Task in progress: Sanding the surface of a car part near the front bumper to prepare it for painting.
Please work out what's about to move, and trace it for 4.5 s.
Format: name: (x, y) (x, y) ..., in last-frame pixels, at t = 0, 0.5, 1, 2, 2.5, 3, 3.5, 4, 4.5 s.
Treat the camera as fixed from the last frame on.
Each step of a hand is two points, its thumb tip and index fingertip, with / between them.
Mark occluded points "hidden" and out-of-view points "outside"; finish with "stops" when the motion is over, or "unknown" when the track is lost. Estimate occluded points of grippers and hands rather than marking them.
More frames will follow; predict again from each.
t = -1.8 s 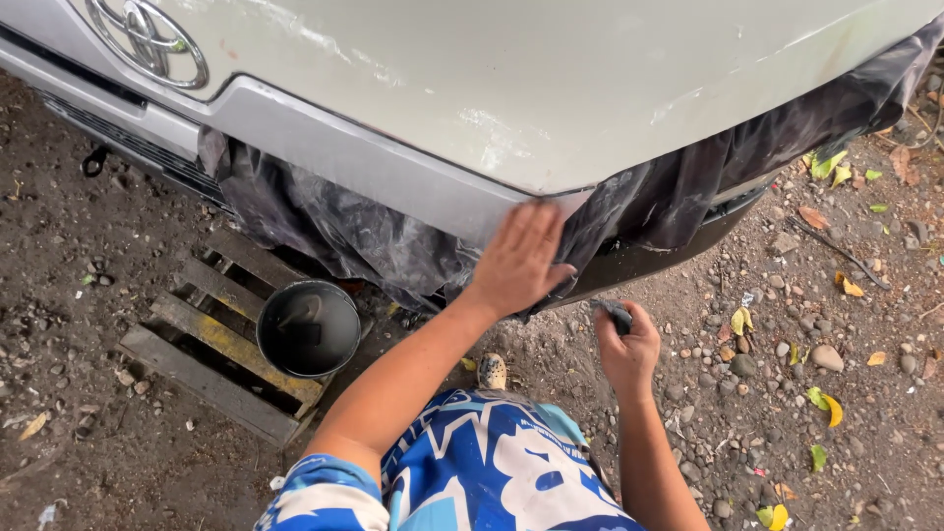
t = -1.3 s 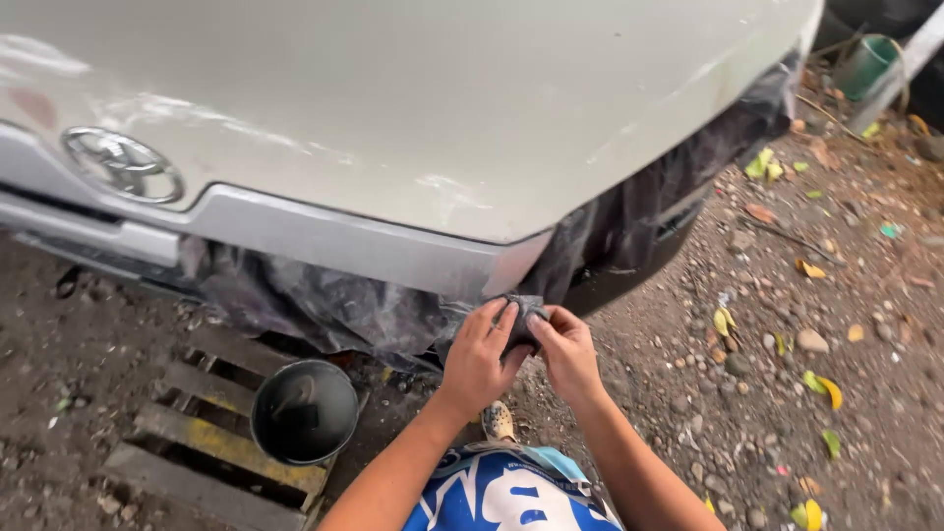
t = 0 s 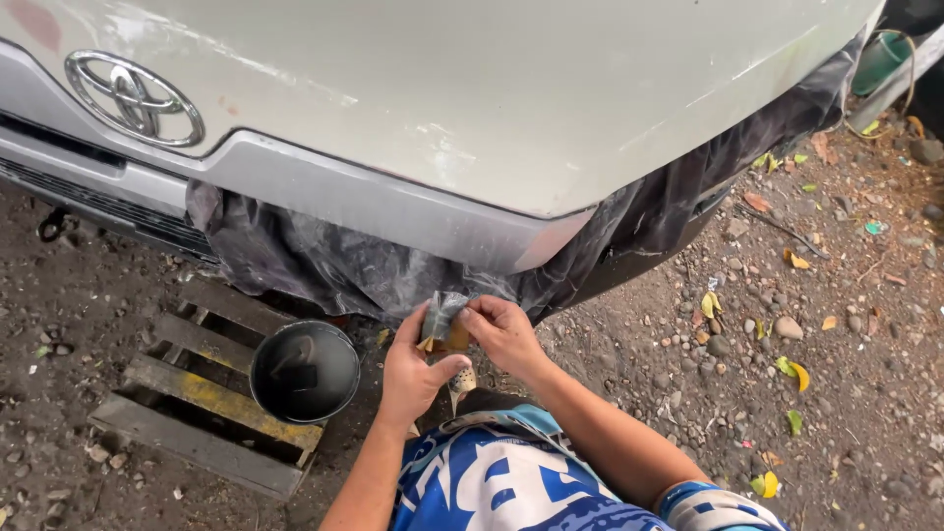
grey sandpaper sheet with yellow backing: (444, 320) (436, 323) (394, 329) (297, 462) (318, 449) (312, 446) (321, 445) (318, 442) (355, 430)
left hand: (457, 352)/(436, 303) (434, 329)/(417, 307) (373, 341)/(386, 331) (295, 468)/(286, 460) (305, 454)/(311, 433) (292, 470)/(258, 461) (283, 478)/(257, 468) (304, 481)/(298, 476) (334, 463)/(349, 455)
right hand: (463, 316)/(462, 325) outside outside (354, 497)/(325, 456) (351, 465)/(341, 450) (362, 427)/(349, 415) (373, 405)/(351, 399) (365, 420)/(385, 410) (371, 395)/(383, 396)

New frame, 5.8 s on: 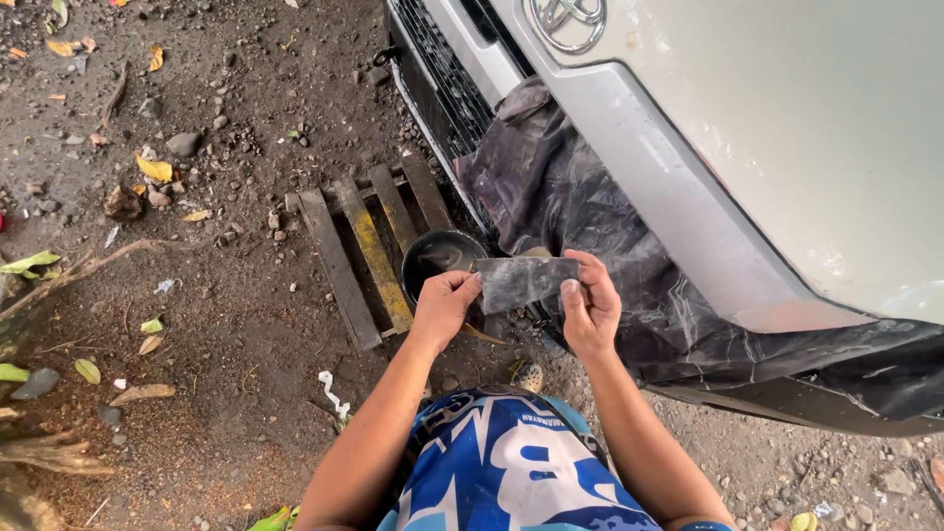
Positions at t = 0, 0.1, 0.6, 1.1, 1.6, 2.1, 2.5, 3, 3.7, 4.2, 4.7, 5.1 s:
grey sandpaper sheet with yellow backing: (525, 282) (528, 276) (526, 305) (524, 283) (499, 263) (503, 251) (487, 249) (428, 235) (428, 252) (435, 242) (434, 238) (431, 251)
black sanding pad: hidden hidden hidden hidden hidden hidden hidden hidden (464, 280) (437, 242) (437, 238) hidden
left hand: (482, 277)/(483, 291) (478, 276)/(482, 285) (494, 284)/(505, 273) (508, 291)/(509, 271) (483, 265)/(469, 228) (489, 271)/(483, 253) (460, 255)/(460, 241) (430, 245)/(428, 239) (425, 255)/(426, 254) (433, 244)/(433, 244) (435, 244)/(440, 240) (437, 254)/(443, 247)
right hand: (565, 283)/(568, 283) (580, 280)/(581, 276) (552, 280)/(542, 279) (520, 279)/(535, 246) (535, 252)/(559, 221) (514, 256)/(512, 247) (500, 242)/(499, 235) (444, 237)/(442, 228) (465, 280)/(467, 270) (441, 237)/(441, 230) (436, 242)/(427, 228) (433, 268)/(426, 224)

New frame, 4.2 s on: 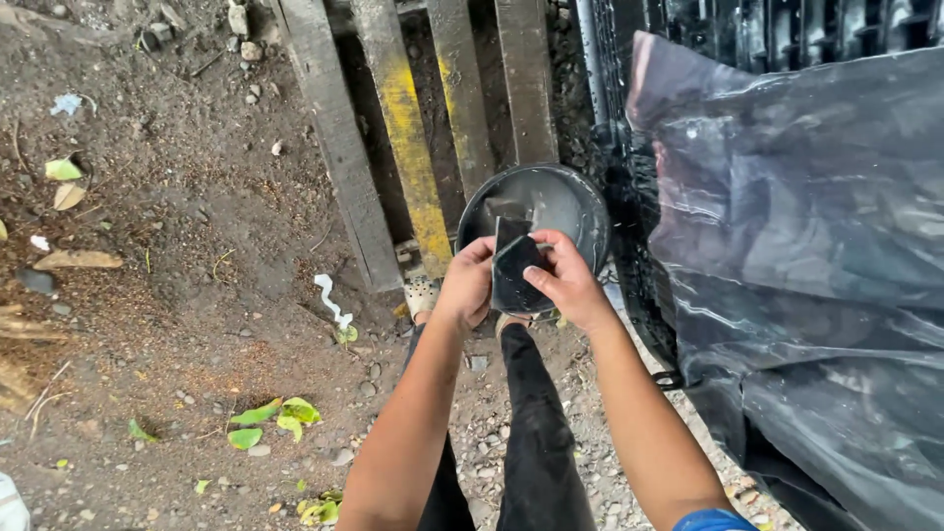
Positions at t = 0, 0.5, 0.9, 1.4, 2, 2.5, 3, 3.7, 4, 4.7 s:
grey sandpaper sheet with yellow backing: (513, 258) (517, 271) (503, 276) (534, 299) (580, 283) (592, 303) (583, 286) (857, 447) outside outside
beige wet rag: (513, 205) (513, 205) (513, 205) (506, 225) (734, 349) (682, 444) outside outside outside outside
left hand: (508, 252)/(507, 243) (518, 283)/(524, 259) (511, 277)/(521, 245) (498, 254)/(488, 221) (537, 232)/(527, 209) (538, 260)/(525, 246) (608, 363)/(605, 326) outside outside outside
right hand: (530, 271)/(531, 236) (520, 284)/(509, 257) (504, 333)/(507, 228) (519, 314)/(556, 273) (574, 286)/(583, 267) (563, 328)/(605, 272) (575, 296)/(604, 253) (871, 464)/(855, 421) outside outside

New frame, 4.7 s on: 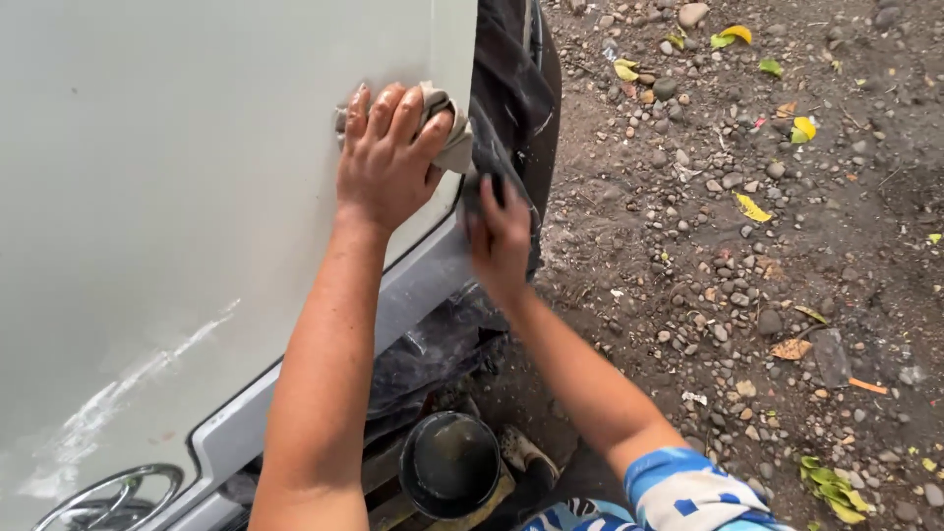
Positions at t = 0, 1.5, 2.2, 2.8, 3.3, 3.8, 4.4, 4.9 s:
grey sandpaper sheet with yellow backing: (487, 192) (467, 190) (475, 188) (454, 205) (447, 213) (445, 213) (452, 187) (453, 219)
beige wet rag: (425, 125) (406, 125) (394, 141) (384, 125) (374, 127) (376, 131) (381, 132) (382, 123)
left hand: (439, 152)/(445, 113) (420, 148)/(425, 117) (415, 151)/(421, 118) (413, 150)/(412, 113) (408, 150)/(407, 111) (408, 154)/(405, 117) (412, 156)/(412, 117) (418, 150)/(417, 113)
right hand: (475, 218)/(485, 184) (458, 229)/(462, 200) (459, 213)/(465, 179) (458, 221)/(443, 187) (443, 237)/(435, 195) (437, 240)/(433, 204) (443, 223)/(429, 196) (456, 226)/(444, 199)

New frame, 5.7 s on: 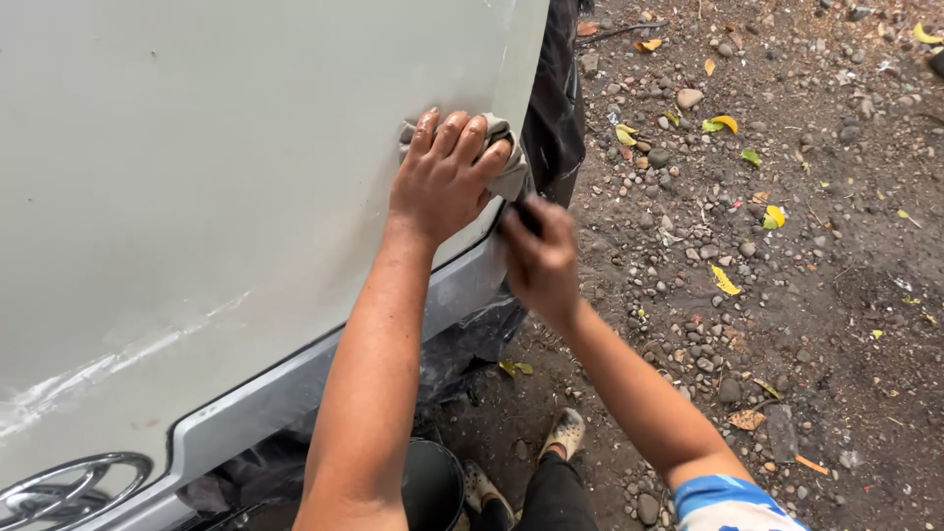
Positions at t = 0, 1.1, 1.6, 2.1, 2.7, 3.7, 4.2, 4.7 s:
grey sandpaper sheet with yellow backing: (522, 220) (527, 202) (509, 243) (531, 210) (519, 205) (526, 217) (524, 208) (529, 242)
right hand: (509, 245)/(504, 217) (505, 236)/(503, 210) (506, 246)/(499, 218) (514, 237)/(518, 207) (509, 227)/(518, 196) (524, 236)/(511, 226) (527, 223)/(519, 204) (521, 242)/(512, 240)

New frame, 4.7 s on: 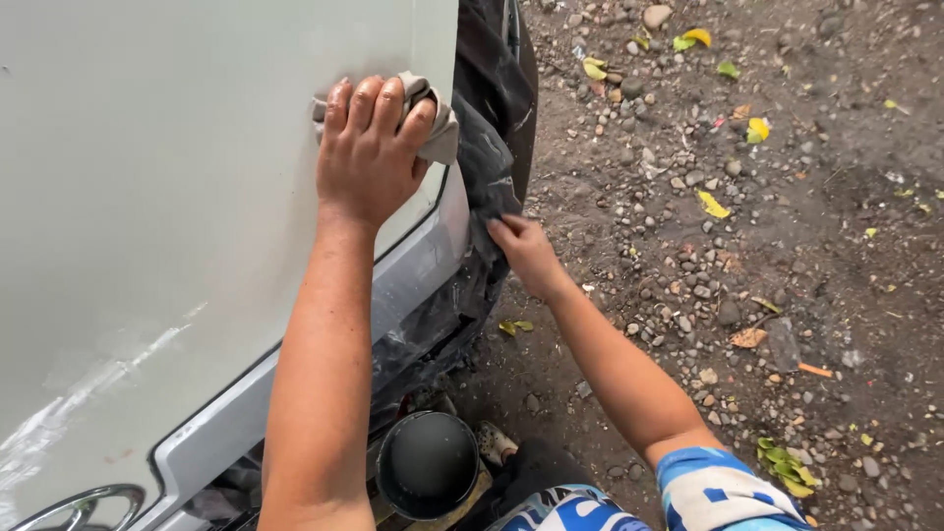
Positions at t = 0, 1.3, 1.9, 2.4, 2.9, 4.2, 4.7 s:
grey sandpaper sheet with yellow backing: (499, 204) (473, 166) (465, 200) (461, 196) (453, 209) (457, 188) (463, 175)
right hand: (489, 205)/(481, 204) (458, 212)/(456, 178) (442, 245)/(437, 212) (445, 237)/(437, 207) (449, 240)/(438, 208) (455, 226)/(444, 194) (458, 213)/(443, 184)

